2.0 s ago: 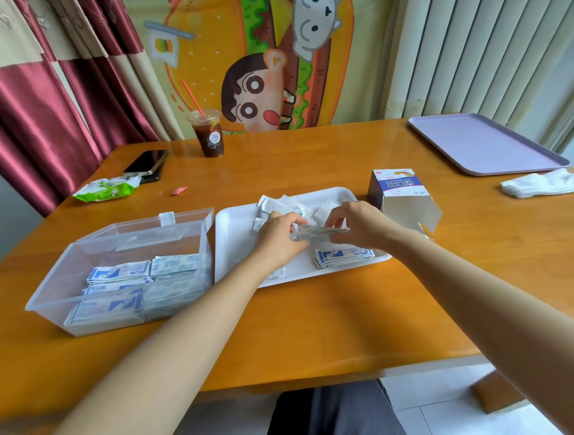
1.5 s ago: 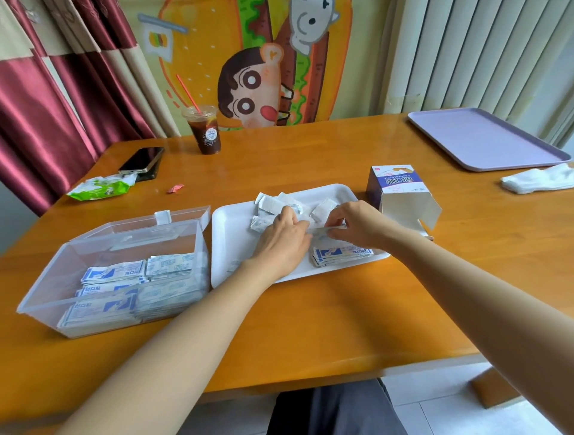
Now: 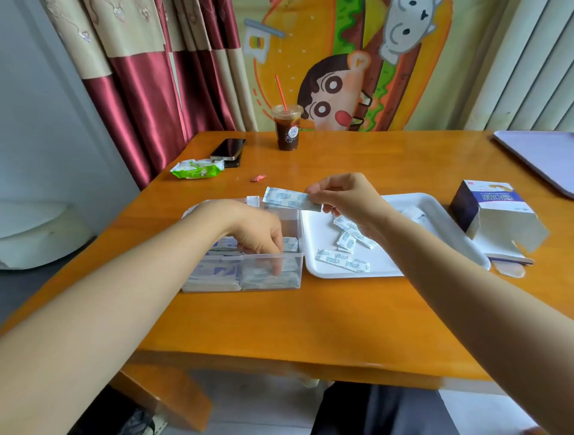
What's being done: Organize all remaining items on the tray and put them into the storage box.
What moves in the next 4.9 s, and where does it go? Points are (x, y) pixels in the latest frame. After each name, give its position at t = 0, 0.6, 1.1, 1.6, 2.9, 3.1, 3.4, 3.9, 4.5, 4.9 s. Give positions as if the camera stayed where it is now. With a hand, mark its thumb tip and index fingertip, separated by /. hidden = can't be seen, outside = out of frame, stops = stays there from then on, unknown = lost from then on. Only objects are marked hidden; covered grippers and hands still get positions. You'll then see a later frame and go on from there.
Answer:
stack of pale green-print bandages: (290, 199) (280, 207) (274, 242) (282, 246) (275, 244) stops
second stack of pale green-print bandages: hidden hidden hidden hidden hidden hidden (361, 215) (383, 199) (391, 205) (393, 204)
left hand: (284, 271)/(267, 270) (247, 228)/(248, 240) (272, 239)/(275, 239) (278, 263)/(278, 260) (338, 227)/(337, 208) (341, 230)/(342, 206) (350, 212)/(332, 195) (381, 209)/(386, 199) (374, 207)/(393, 202) (362, 213)/(376, 203)
right hand: (313, 197)/(309, 196) (307, 203)/(302, 204) (282, 230)/(278, 227) (292, 221)/(286, 218) (369, 230)/(375, 221) (356, 237)/(362, 225) (370, 223)/(375, 224) (383, 214)/(386, 220) (392, 218)/(389, 220) (400, 213)/(406, 215)

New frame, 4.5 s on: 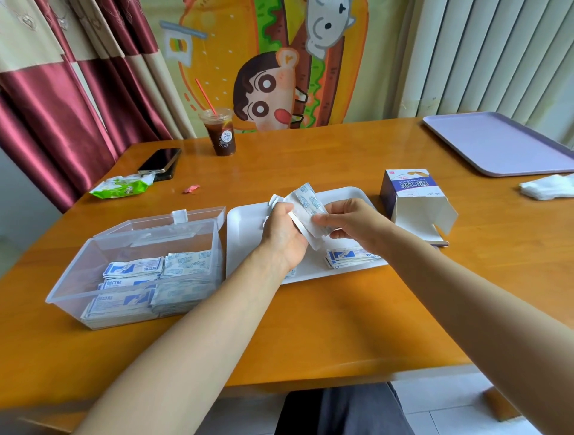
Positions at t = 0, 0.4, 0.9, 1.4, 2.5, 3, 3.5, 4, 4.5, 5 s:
second stack of pale green-print bandages: (310, 204) (311, 204) (310, 201) (335, 220) (292, 242) (288, 249) (317, 217) (298, 222) (289, 234) (282, 238)
pale green-print bandage: (281, 268) (281, 268) (281, 268) (281, 268) (281, 268) (270, 264) hidden hidden hidden hidden
blue-print bandage: (300, 224) (298, 222) (311, 220) (364, 237) (348, 251) (348, 251) (348, 251) (348, 251) hidden hidden
left hand: (294, 209)/(314, 201) (285, 216)/(298, 204) (300, 199)/(303, 191) (320, 224)/(322, 224) (271, 273)/(268, 253) (278, 264)/(271, 260) (297, 251)/(269, 240) (274, 242)/(281, 230) (270, 225)/(276, 230) (271, 250)/(271, 232)
right hand: (312, 218)/(310, 221) (318, 212)/(324, 214) (316, 211)/(327, 213) (344, 223)/(349, 224) (309, 242)/(308, 240) (297, 253)/(289, 246) (323, 228)/(323, 227) (307, 234)/(309, 226) (302, 232)/(297, 223) (295, 242)/(293, 241)

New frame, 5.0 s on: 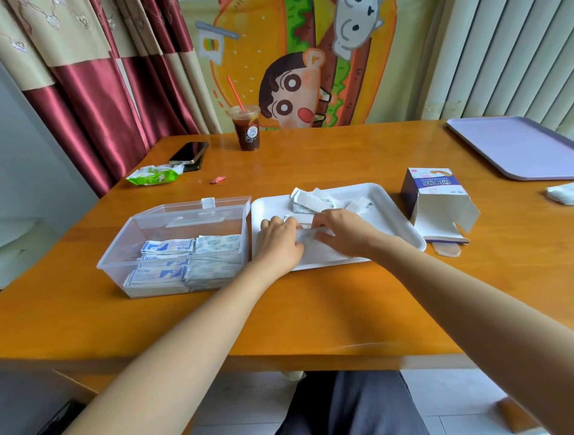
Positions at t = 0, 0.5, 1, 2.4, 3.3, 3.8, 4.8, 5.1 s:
second stack of pale green-print bandages: (305, 228) (323, 212) (328, 199) (308, 234) (268, 185) (233, 190) (212, 236) (217, 243)
left hand: (294, 238)/(295, 221) (287, 247)/(289, 244) (300, 223)/(298, 231) (290, 237)/(282, 224) (205, 219)/(221, 231) (196, 237)/(212, 244) (192, 232)/(200, 228) (195, 241)/(200, 238)
right hand: (317, 232)/(315, 231) (335, 218)/(338, 220) (339, 211)/(338, 215) (323, 236)/(319, 231) (283, 196)/(279, 198) (247, 202)/(243, 203) (225, 228)/(217, 225) (226, 222)/(220, 220)

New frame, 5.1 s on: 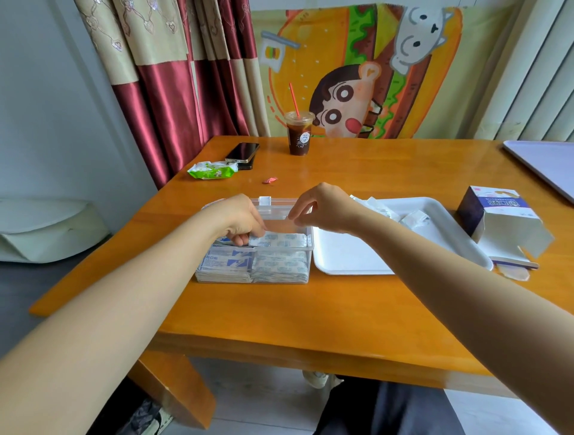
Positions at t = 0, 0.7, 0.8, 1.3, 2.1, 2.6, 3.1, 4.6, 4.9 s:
bunch of white and pale green bandages: (377, 207) (373, 208) (373, 208) (371, 209) (380, 206) (373, 217) (374, 215) (394, 221) (396, 224)
few blue-print bandages: hidden hidden hidden hidden hidden (389, 196) (388, 194) (405, 199) (416, 208)
left hand: (261, 235)/(265, 233) (284, 215)/(277, 223) (305, 189)/(308, 197) (353, 223)/(347, 210) (373, 202)/(385, 203) (369, 215)/(379, 209) (379, 213)/(382, 204) (392, 197)/(411, 208) (394, 198)/(409, 206)
right hand: (294, 220)/(289, 218) (326, 198)/(321, 200) (353, 204)/(349, 209) (387, 204)/(392, 200) (381, 211)/(381, 208) (390, 206)/(390, 208) (384, 208)/(383, 207) (396, 205)/(395, 209) (408, 210)/(408, 214)

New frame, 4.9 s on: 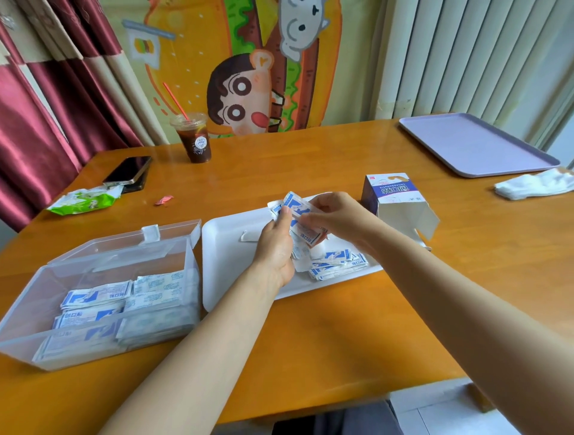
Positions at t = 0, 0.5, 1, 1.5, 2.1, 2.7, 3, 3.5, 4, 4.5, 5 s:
bunch of white and pale green bandages: (294, 235) (288, 244) (280, 228) (290, 220) (307, 210) (323, 240) (324, 207) (300, 221) (311, 209) (324, 229) (317, 195)
few blue-print bandages: (303, 218) (323, 224) (324, 272) stops
blue-print bandage: hidden hidden hidden hidden hidden (283, 233) (283, 231) (285, 237) (309, 239) (341, 263) (341, 263)
left hand: (287, 206)/(306, 211) (280, 226)/(299, 220) (274, 206)/(286, 197) (287, 228)/(299, 212) (296, 224)/(300, 219) (288, 227)/(298, 228) (290, 225)/(288, 226) (269, 217)/(265, 221) (289, 206)/(308, 205) (276, 229)/(299, 219) (288, 215)/(300, 215)
right hand: (302, 218)/(304, 222) (327, 228)/(341, 229) (282, 230)/(291, 236) (294, 228)/(296, 233) (306, 219)/(307, 223) (331, 248)/(339, 251) (319, 223)/(322, 225) (298, 234)/(292, 237) (308, 224)/(302, 228) (329, 240)/(336, 235) (325, 211)/(319, 203)

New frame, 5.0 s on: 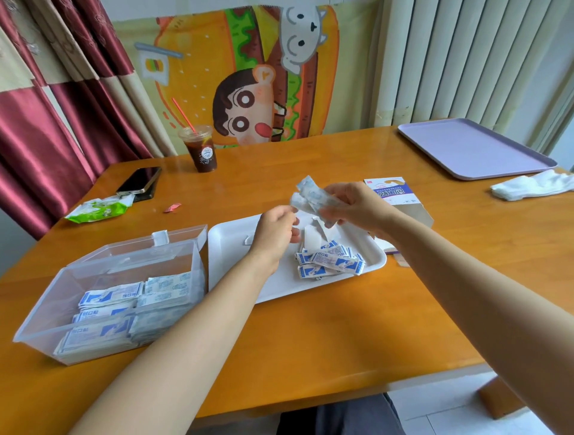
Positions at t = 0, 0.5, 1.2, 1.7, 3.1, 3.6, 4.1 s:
bunch of white and pale green bandages: (315, 199) (330, 197) (321, 210) (318, 214) (343, 190) (329, 236) (308, 213)
white wrapped bandage: (248, 240) (248, 240) (248, 240) (248, 240) (248, 240) (282, 239) (276, 239)
left hand: (289, 218)/(299, 218) (323, 239)/(302, 234) (306, 223)/(304, 225) (296, 216)/(316, 215) (320, 214)/(320, 221) (270, 234)/(280, 233) (264, 243)/(263, 242)
right hand: (323, 213)/(317, 207) (337, 214)/(336, 213) (325, 231)/(321, 229) (324, 229)/(322, 229) (350, 207)/(353, 206) (347, 242)/(345, 244) (322, 228)/(321, 228)

